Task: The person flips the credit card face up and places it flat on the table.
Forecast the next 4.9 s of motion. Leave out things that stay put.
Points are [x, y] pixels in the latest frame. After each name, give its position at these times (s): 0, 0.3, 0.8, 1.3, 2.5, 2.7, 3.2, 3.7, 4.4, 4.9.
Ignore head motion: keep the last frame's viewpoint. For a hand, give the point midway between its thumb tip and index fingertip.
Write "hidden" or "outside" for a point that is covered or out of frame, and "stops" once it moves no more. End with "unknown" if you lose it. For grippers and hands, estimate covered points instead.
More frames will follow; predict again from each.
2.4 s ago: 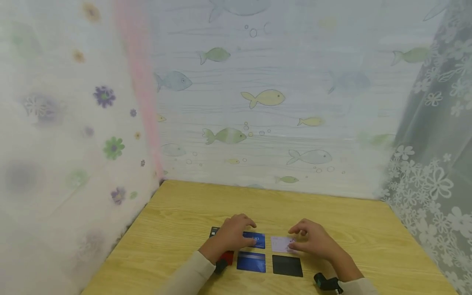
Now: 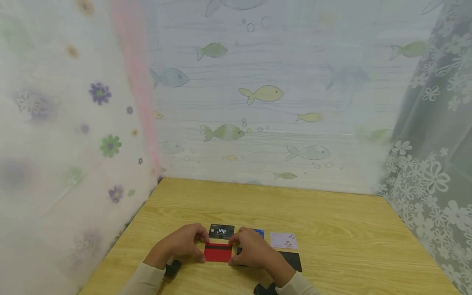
red and white card: [218, 252] [217, 253] [217, 254] [216, 253] [217, 251] [218, 250] [221, 244] [220, 237] stops
left hand: [205, 250] [204, 250] [204, 253] [204, 252] [204, 250] [205, 249] [213, 240] [217, 233] [212, 242] [212, 244]
right hand: [225, 254] [226, 254] [225, 254] [224, 254] [225, 253] [225, 252] [220, 248] [216, 240] stops

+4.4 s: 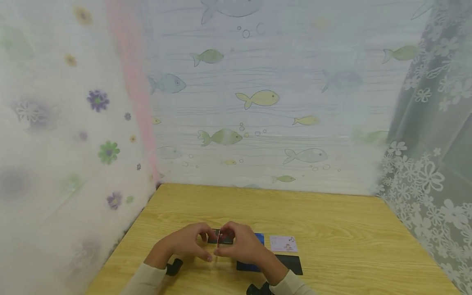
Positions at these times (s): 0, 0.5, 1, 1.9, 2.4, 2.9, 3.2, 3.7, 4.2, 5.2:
red and white card: [219, 242] [218, 241] [215, 244] [216, 254] [216, 254] [216, 256] [216, 259] stops
left hand: [212, 247] [212, 249] [207, 250] [202, 254] [201, 254] [202, 254] [203, 255] [199, 254] [210, 249] [238, 259]
right hand: [215, 242] [214, 242] [214, 243] [221, 256] [221, 258] [222, 258] [223, 258] [233, 251] [257, 248] [260, 259]

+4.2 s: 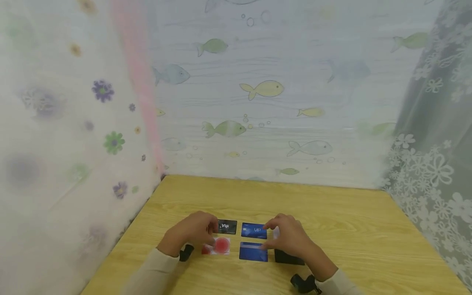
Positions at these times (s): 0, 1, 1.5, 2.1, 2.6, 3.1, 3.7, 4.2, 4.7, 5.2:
blue VIP card: [253, 252] [253, 251] [253, 251] [253, 251] [253, 253] [254, 250] [254, 245] [253, 238] [253, 235] [252, 234]
left hand: [213, 239] [240, 250] [240, 250] [241, 250] [240, 251] [241, 250] [242, 247] [244, 239] [244, 235] [244, 233]
right hand: [259, 239] [262, 250] [261, 253] [262, 253] [262, 254] [262, 250] [260, 247] [250, 241] [247, 239] [247, 236]

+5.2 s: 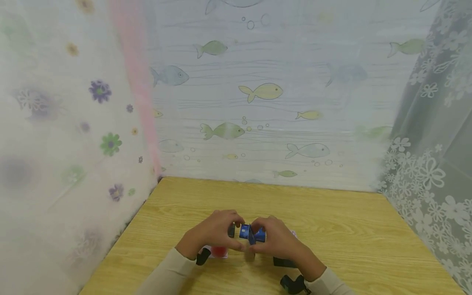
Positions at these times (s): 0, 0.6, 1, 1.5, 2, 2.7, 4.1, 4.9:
blue VIP card: [251, 237] [253, 234] [251, 234] [251, 234] [251, 239] [252, 252] [252, 251] [254, 257]
left hand: [243, 236] [244, 242] [243, 246] [239, 244] [237, 244] [237, 253] [242, 246] [261, 247]
right hand: [246, 239] [249, 233] [250, 231] [253, 231] [256, 239] [257, 255] [261, 248] [288, 245]

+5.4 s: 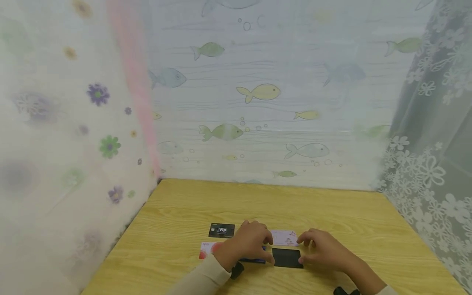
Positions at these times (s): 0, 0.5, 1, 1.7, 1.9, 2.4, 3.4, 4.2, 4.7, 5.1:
black VIP card: [287, 258] [287, 257] [287, 258] [287, 258] [287, 258] [288, 254] [289, 248] [291, 246] stops
left hand: [271, 255] [272, 259] [272, 260] [273, 259] [273, 260] [275, 255] [281, 246] [281, 250] [281, 255] [279, 256]
right hand: [295, 252] [295, 257] [295, 259] [296, 258] [296, 257] [294, 256] [283, 250] [289, 245] [290, 244] [293, 247]

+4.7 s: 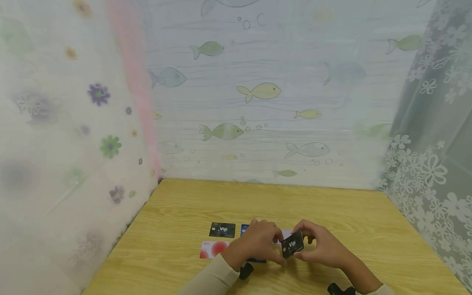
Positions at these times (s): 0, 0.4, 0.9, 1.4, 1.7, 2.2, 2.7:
black VIP card: [293, 244] [294, 247] [291, 251] [289, 253] stops
right hand: [291, 243] [294, 246] [292, 251] [290, 253] [291, 256] stops

